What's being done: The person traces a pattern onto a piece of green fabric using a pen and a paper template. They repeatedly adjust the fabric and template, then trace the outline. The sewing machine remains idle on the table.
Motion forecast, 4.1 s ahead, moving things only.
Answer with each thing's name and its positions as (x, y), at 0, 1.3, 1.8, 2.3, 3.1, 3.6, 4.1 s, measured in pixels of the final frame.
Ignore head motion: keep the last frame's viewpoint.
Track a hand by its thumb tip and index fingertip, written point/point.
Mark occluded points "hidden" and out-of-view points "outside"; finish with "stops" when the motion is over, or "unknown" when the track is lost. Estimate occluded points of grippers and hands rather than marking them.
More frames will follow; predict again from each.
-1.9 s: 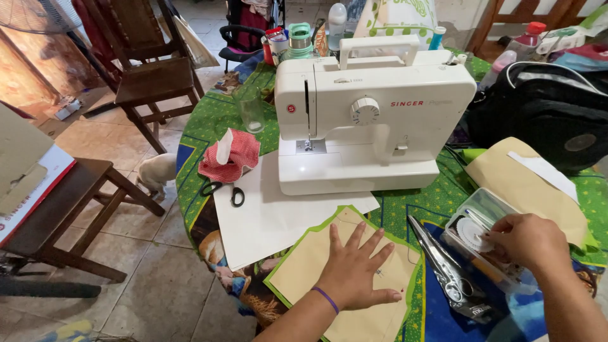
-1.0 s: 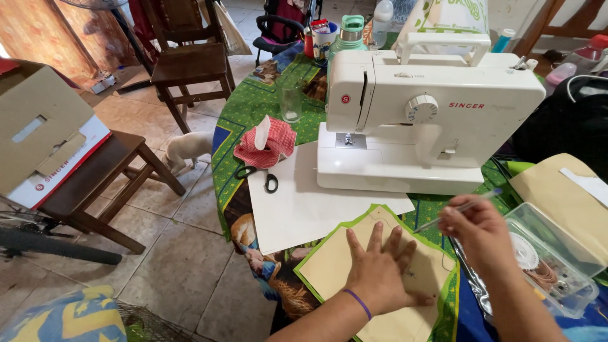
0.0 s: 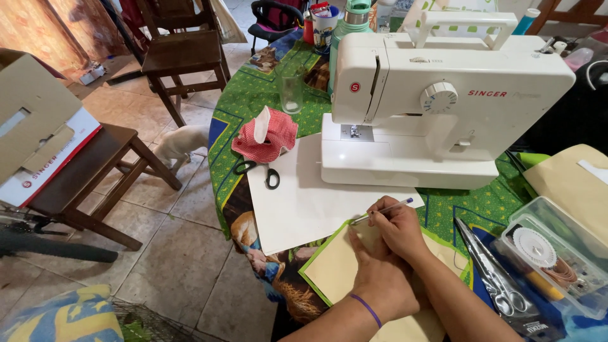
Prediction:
clear ballpoint pen with blue end: (382, 211) (389, 211) (396, 208) (402, 205) (414, 200) (418, 200) (411, 203)
left hand: (427, 285)/(422, 245) (414, 295)/(419, 251) (423, 295)/(421, 245) (433, 301)/(417, 249) (435, 305)/(419, 243) (439, 305)/(418, 241) (422, 300)/(396, 247)
right hand: (375, 215)/(370, 222) (382, 213)/(380, 216) (390, 210)/(387, 215) (395, 207)/(393, 212) (407, 202)/(402, 204) (410, 199)/(402, 201) (393, 206)/(394, 201)

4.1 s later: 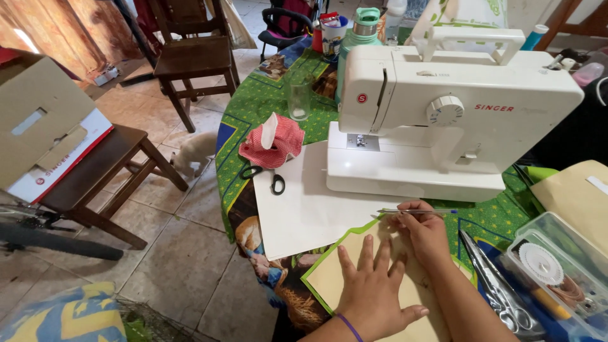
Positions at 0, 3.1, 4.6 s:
clear ballpoint pen with blue end: (418, 212) (356, 227) (383, 217)
right hand: (400, 214)/(401, 209) (343, 233)/(345, 242) (368, 219)/(369, 227)

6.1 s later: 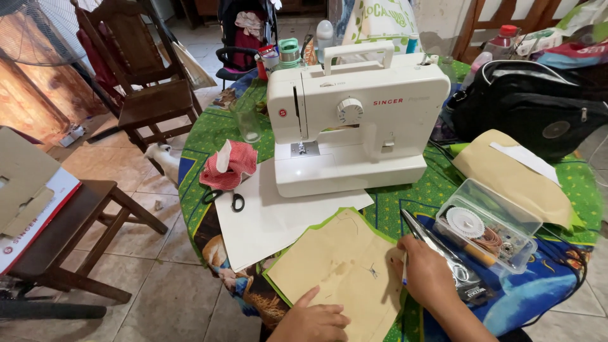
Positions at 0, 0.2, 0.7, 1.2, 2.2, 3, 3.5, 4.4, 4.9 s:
clear ballpoint pen with blue end: (405, 266) (410, 288) (399, 298) (374, 220) (376, 224) (388, 213) (380, 212) (380, 205) (378, 193)
tan paper template pinned to green fabric: (338, 278) (330, 279) (321, 279) stops
left hand: outside (298, 327)/(303, 331) (361, 285)/(358, 241) (366, 295)/(356, 242) (365, 307)/(355, 241) stops
right hand: (403, 260)/(402, 248) (394, 283)/(403, 275) (389, 283)/(384, 275) (365, 220)/(363, 223) (362, 222)/(364, 230) (375, 213)/(376, 224) (360, 217)/(369, 220) (361, 208)/(368, 214) (362, 192)/(368, 197)

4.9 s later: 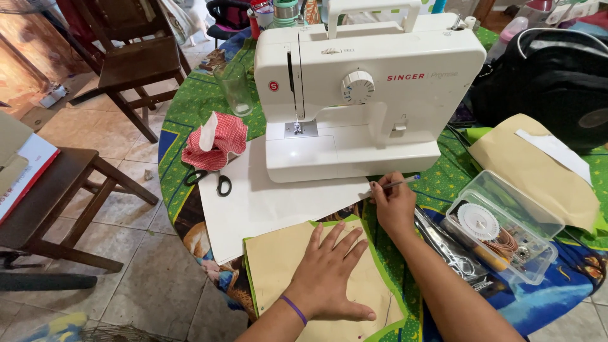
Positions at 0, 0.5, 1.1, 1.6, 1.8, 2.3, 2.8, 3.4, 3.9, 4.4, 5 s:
clear ballpoint pen with blue end: (392, 185) (394, 204) (394, 205) (393, 205) (395, 203) (400, 229) stops
right hand: (374, 182)/(380, 189) (370, 212)/(381, 218) (370, 210)/(378, 216) (368, 209)/(376, 215) (370, 206)/(378, 210) (380, 230)/(381, 232) (378, 229)/(381, 231) (379, 230)/(380, 231) (379, 231)/(381, 234) (381, 234)/(381, 237) (383, 240)/(385, 244)

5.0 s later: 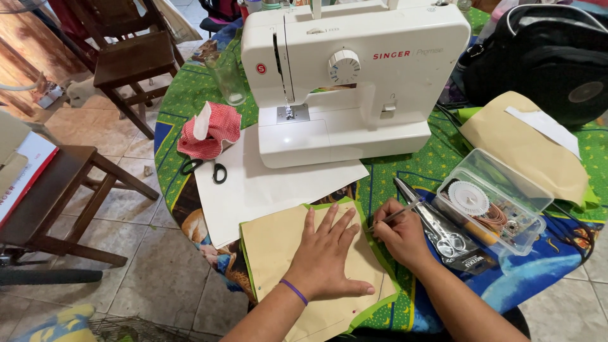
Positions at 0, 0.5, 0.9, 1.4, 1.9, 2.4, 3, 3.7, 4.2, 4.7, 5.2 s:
clear ballpoint pen with blue end: (394, 216) (397, 214) (395, 215) (396, 217) (402, 223) (408, 228) (423, 253) (420, 259) (419, 262) (418, 264) (401, 286)
left hand: (374, 291)/(359, 226) (383, 279)/(357, 226) (385, 279)/(354, 226) (384, 279)/(355, 227) (381, 278)/(354, 227) (380, 277)/(354, 226) (384, 276)/(353, 226) (384, 277)/(354, 225) (384, 276)/(354, 224) (383, 275)/(354, 224) (379, 268)/(359, 223)
right hand: (377, 224)/(379, 228) (379, 227)/(382, 230) (377, 231)/(382, 233) (379, 235)/(383, 240) (384, 243)/(388, 246) (387, 251)/(394, 254) (401, 263)/(404, 266) (401, 266)/(403, 270) (401, 270)/(406, 275) (400, 275)/(408, 281) (386, 282)/(397, 270)

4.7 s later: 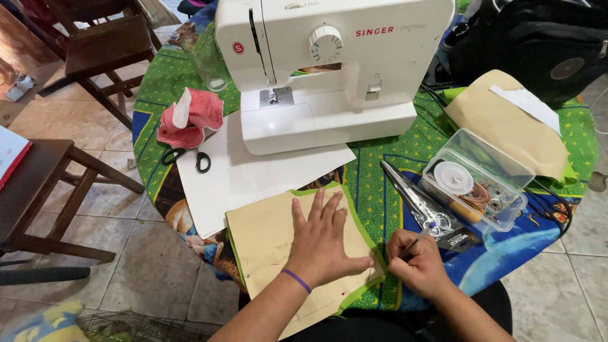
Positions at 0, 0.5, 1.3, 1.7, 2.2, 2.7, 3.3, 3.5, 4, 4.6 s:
clear ballpoint pen with blue end: (408, 248) (391, 270) (397, 193) (434, 203) (437, 214) (433, 217) (429, 223) (426, 226) (423, 237) (426, 248)
tan paper template pinned to green fabric: (303, 256) (302, 254) (318, 241) stops
left hand: (373, 260)/(344, 210) (369, 253)/(349, 209) (372, 264)/(380, 230) (376, 274)/(394, 216) (370, 292)/(394, 217) (368, 292)/(393, 217) (367, 290)/(391, 215) stops
right hand: (390, 260)/(398, 264) (376, 266)/(387, 254) (384, 202)/(390, 188) (423, 195)/(405, 197) (417, 207)/(413, 216) (413, 211)/(409, 219) (407, 219)/(405, 228) (405, 222)/(403, 233) (403, 233)/(401, 246) (405, 245)/(405, 258)

